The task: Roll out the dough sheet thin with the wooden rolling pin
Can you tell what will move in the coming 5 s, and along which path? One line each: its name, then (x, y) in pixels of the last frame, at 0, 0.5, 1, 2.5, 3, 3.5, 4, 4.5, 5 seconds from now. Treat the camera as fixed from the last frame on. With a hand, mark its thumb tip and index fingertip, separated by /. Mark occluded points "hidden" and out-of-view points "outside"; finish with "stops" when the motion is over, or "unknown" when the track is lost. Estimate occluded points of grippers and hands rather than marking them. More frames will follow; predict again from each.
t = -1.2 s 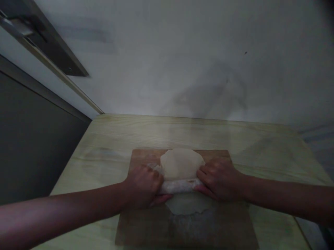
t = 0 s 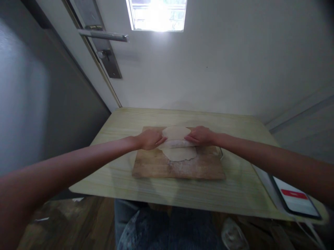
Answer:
wooden rolling pin: (177, 144) (177, 144) (177, 146) (178, 147) (178, 149) (176, 148) (178, 150) (178, 155) (178, 158)
left hand: (168, 139)/(157, 145) (168, 138)/(156, 146) (166, 138)/(156, 146) (163, 141)/(155, 151) (162, 145)/(157, 151) (163, 140)/(154, 150) (162, 147)/(156, 154) (163, 156)/(160, 157) (165, 168)/(163, 156)
right hand: (185, 137)/(191, 142) (185, 138)/(192, 142) (187, 136)/(193, 143) (190, 137)/(195, 144) (191, 141)/(194, 146) (190, 138)/(194, 144) (192, 140)/(194, 147) (192, 149)/(192, 152) (190, 161)/(193, 155)

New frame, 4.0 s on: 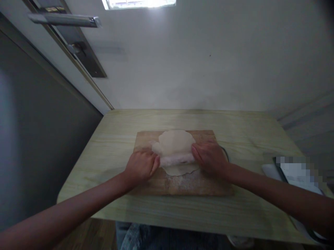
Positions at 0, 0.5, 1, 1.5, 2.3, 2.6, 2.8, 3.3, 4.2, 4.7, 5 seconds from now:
wooden rolling pin: (177, 160) (177, 166) (178, 170) (203, 131) (189, 140) (185, 143) (176, 156) (177, 155) (173, 141) (173, 136) (174, 136)
left hand: (158, 158)/(153, 164) (160, 169)/(157, 169) (163, 183)/(160, 168) (182, 187)/(186, 168) (196, 187)/(197, 160) (171, 179)/(172, 156) (146, 165)/(149, 161) (159, 152)/(160, 140) (160, 131)/(159, 131) (157, 124)/(155, 127) (156, 123)/(155, 127)
right hand: (193, 148)/(196, 155) (194, 159)/(194, 161) (192, 173)/(195, 165) (215, 158)/(211, 160) (206, 160)/(205, 163) (204, 162)/(204, 161) (197, 165)/(200, 161) (188, 158)/(190, 145) (180, 133)/(180, 124) (179, 124)/(179, 120) (179, 123)/(179, 119)

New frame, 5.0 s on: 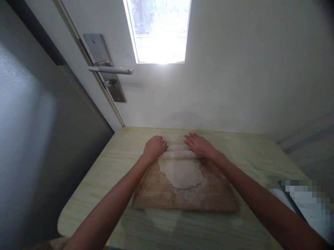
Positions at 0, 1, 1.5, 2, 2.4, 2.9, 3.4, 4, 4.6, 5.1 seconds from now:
wooden rolling pin: (180, 154) (181, 172) (181, 165) (179, 163) (179, 165) (181, 171) (183, 178) (183, 193) (192, 171) (204, 150)
left hand: (164, 141)/(162, 144) (168, 172)/(162, 161) (166, 159)/(162, 145) (163, 148)/(158, 141) (163, 148)/(160, 143) (168, 160)/(165, 147) (169, 171)/(167, 157) (170, 199)/(168, 176) (139, 191)/(134, 169) (203, 189)/(202, 168)
right hand: (185, 142)/(184, 138) (193, 174)/(194, 159) (190, 156)/(190, 144) (190, 152)/(187, 143) (188, 155)/(187, 145) (192, 163)/(189, 152) (193, 176)/(190, 160) (201, 203)/(195, 181) (214, 188)/(214, 183) (216, 174)/(212, 174)

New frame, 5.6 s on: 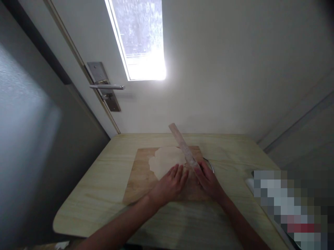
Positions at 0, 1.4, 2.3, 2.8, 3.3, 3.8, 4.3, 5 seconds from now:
wooden rolling pin: (184, 147) (185, 150) (175, 157) (169, 177) (168, 175) (170, 177) (168, 179) (163, 189)
flat dough sheet: (169, 164) (166, 173) stops
left hand: (182, 183)/(187, 172) (176, 183)/(176, 163) (151, 206)/(156, 189) (155, 162)/(155, 152) (160, 158)/(161, 147) (165, 155)/(161, 144) (161, 162)/(159, 149) (151, 176)/(152, 159)
right hand: (195, 167)/(194, 170) (194, 168)/(194, 170) (188, 175)/(189, 173) (180, 185)/(183, 181) (179, 185)/(179, 165) (177, 189)/(178, 165) (175, 195)/(176, 170) (173, 207)/(174, 184)

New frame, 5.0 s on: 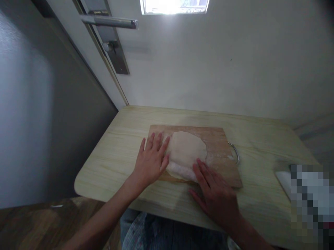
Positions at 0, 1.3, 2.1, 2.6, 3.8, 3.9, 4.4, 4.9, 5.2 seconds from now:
wooden rolling pin: (181, 171) (183, 158) (177, 169) (180, 162) (179, 164) (178, 166) (178, 165) (180, 155) (180, 154)
left hand: (168, 155)/(169, 138) (179, 136)/(175, 123) (168, 153)/(166, 138) (171, 143)/(167, 131) (169, 147)/(168, 134) (167, 151)/(166, 137) (166, 149)/(164, 135) (173, 132)/(169, 122) (176, 133)/(170, 122)
right hand: (192, 188)/(194, 167) (190, 166)/(195, 147) (185, 184)/(188, 163) (186, 172)/(189, 151) (184, 173)/(190, 150) (184, 175)/(188, 154) (185, 171)/(188, 152) (189, 155)/(193, 139) (191, 152)/(193, 138)

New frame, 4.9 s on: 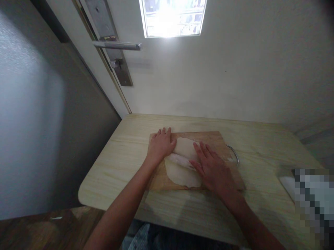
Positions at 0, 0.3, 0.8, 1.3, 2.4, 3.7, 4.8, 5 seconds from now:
wooden rolling pin: (182, 161) (182, 161) (182, 165) (179, 175) (179, 167) (179, 184) (178, 177) (179, 171)
left hand: (175, 139)/(170, 129) (177, 139)/(171, 129) (176, 145)/(171, 132) (167, 160)/(166, 148) (166, 153)/(163, 142) (158, 180)/(162, 162) (160, 164)/(159, 151) (161, 158)/(159, 147)
right hand: (191, 160)/(195, 145) (193, 158)/(194, 144) (192, 166)/(194, 152) (188, 187)/(189, 168) (189, 167)/(189, 151) (201, 195)/(196, 176) (197, 185)/(191, 167) (196, 173)/(191, 157)

